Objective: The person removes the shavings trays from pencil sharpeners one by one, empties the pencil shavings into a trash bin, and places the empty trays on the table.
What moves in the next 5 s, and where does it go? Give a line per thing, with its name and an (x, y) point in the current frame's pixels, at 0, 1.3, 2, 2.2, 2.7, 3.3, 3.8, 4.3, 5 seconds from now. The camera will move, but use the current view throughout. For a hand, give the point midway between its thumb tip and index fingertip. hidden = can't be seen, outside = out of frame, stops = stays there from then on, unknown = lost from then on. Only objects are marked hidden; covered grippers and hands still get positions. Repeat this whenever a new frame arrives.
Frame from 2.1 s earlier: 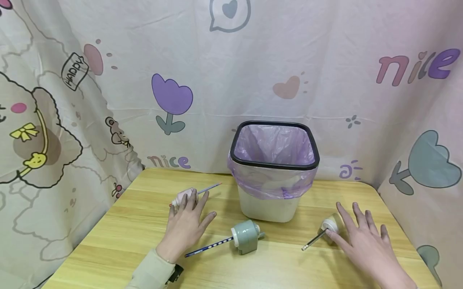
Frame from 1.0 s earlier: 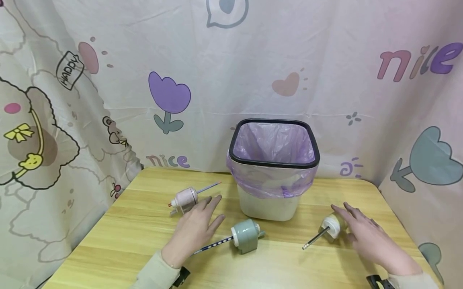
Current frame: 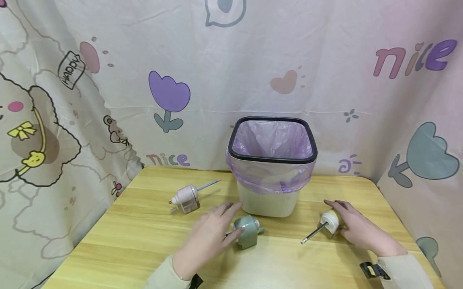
yellow pencil sharpener with black pencil: (331, 221) (330, 234) (332, 241) (332, 242) (330, 245) (322, 246) (316, 243) (307, 237) (302, 238)
clear yellow shavings tray: (327, 231) (323, 245) (320, 252) (319, 252) (313, 255) (301, 254) (294, 251) (287, 247) (283, 246)
left hand: (238, 219) (259, 240) (262, 242) (263, 243) (267, 245) (274, 250) (279, 250) stops
right hand: (333, 217) (324, 240) (324, 247) (323, 247) (320, 251) (310, 251) (303, 248) (295, 242) (289, 243)

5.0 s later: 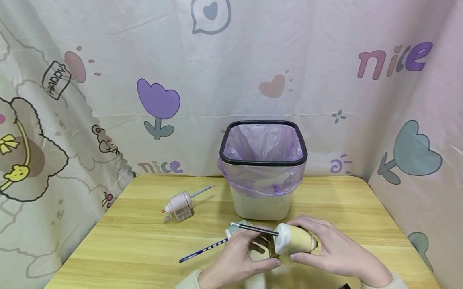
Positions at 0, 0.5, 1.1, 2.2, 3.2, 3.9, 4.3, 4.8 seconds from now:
yellow pencil sharpener with black pencil: (295, 240) (291, 232) (284, 224) (283, 227) stops
clear yellow shavings tray: (277, 250) (275, 245) (274, 241) (275, 243) stops
left hand: (276, 254) (272, 246) (267, 237) (267, 239) stops
right hand: (283, 246) (282, 236) (282, 229) (282, 233) stops

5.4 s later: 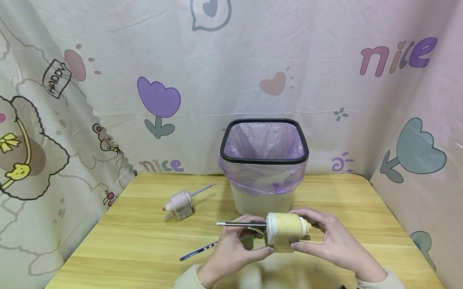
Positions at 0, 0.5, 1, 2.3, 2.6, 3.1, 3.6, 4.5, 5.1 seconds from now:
yellow pencil sharpener with black pencil: (286, 228) (286, 228) (286, 229) hidden (286, 228) (286, 229) (289, 227) (297, 223) (322, 214)
clear yellow shavings tray: (276, 243) (277, 243) (276, 243) (277, 243) (276, 243) (276, 243) (274, 239) (273, 233) (271, 226)
left hand: (268, 240) (268, 241) (268, 241) (268, 242) (268, 241) (268, 241) (267, 240) (263, 235) (259, 230)

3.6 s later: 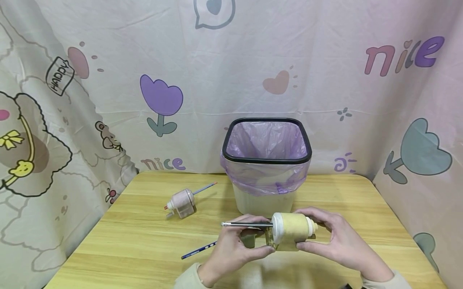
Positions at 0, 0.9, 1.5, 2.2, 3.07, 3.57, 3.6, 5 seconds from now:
yellow pencil sharpener with black pencil: (292, 227) (299, 223) (325, 215) (349, 213) (358, 217) (355, 217) (355, 217) (349, 218)
clear yellow shavings tray: (276, 239) (275, 233) (273, 226) (272, 224) (269, 221) (268, 220) (268, 220) (263, 215)
left hand: (269, 239) (265, 235) (261, 230) (259, 228) (257, 226) (255, 225) (255, 225) (251, 220)
right hand: (291, 233) (299, 228) (326, 218) (351, 215) (360, 222) (358, 225) (358, 225) (350, 224)

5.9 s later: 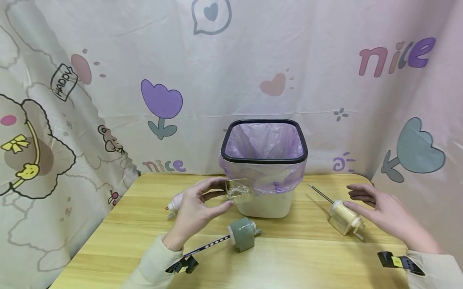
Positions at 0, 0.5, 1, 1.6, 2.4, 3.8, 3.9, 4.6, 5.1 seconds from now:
clear yellow shavings tray: (239, 190) (231, 177) (222, 163) (215, 148) (225, 139) (240, 141) (241, 142) stops
left hand: (226, 194) (217, 181) (207, 166) (200, 151) (214, 138) (234, 139) stops
right hand: (344, 197) (328, 180) (314, 159) (304, 149) (299, 146) unknown

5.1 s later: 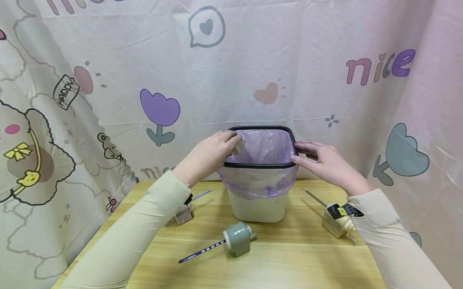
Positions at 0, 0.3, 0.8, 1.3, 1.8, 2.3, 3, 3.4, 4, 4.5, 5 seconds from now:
clear yellow shavings tray: (238, 147) (238, 147) (238, 148) (238, 149) (238, 150) (238, 150) (229, 147) (232, 154) (255, 178) (285, 205) (308, 225)
left hand: (231, 144) (233, 144) (232, 144) (231, 145) (232, 147) (231, 147) (222, 148) (219, 157) (242, 180) (274, 208) (300, 230)
right hand: (290, 151) (290, 151) (291, 151) (290, 151) (291, 150) (291, 151) (292, 151) (295, 154) (305, 161) (316, 169) (330, 169)

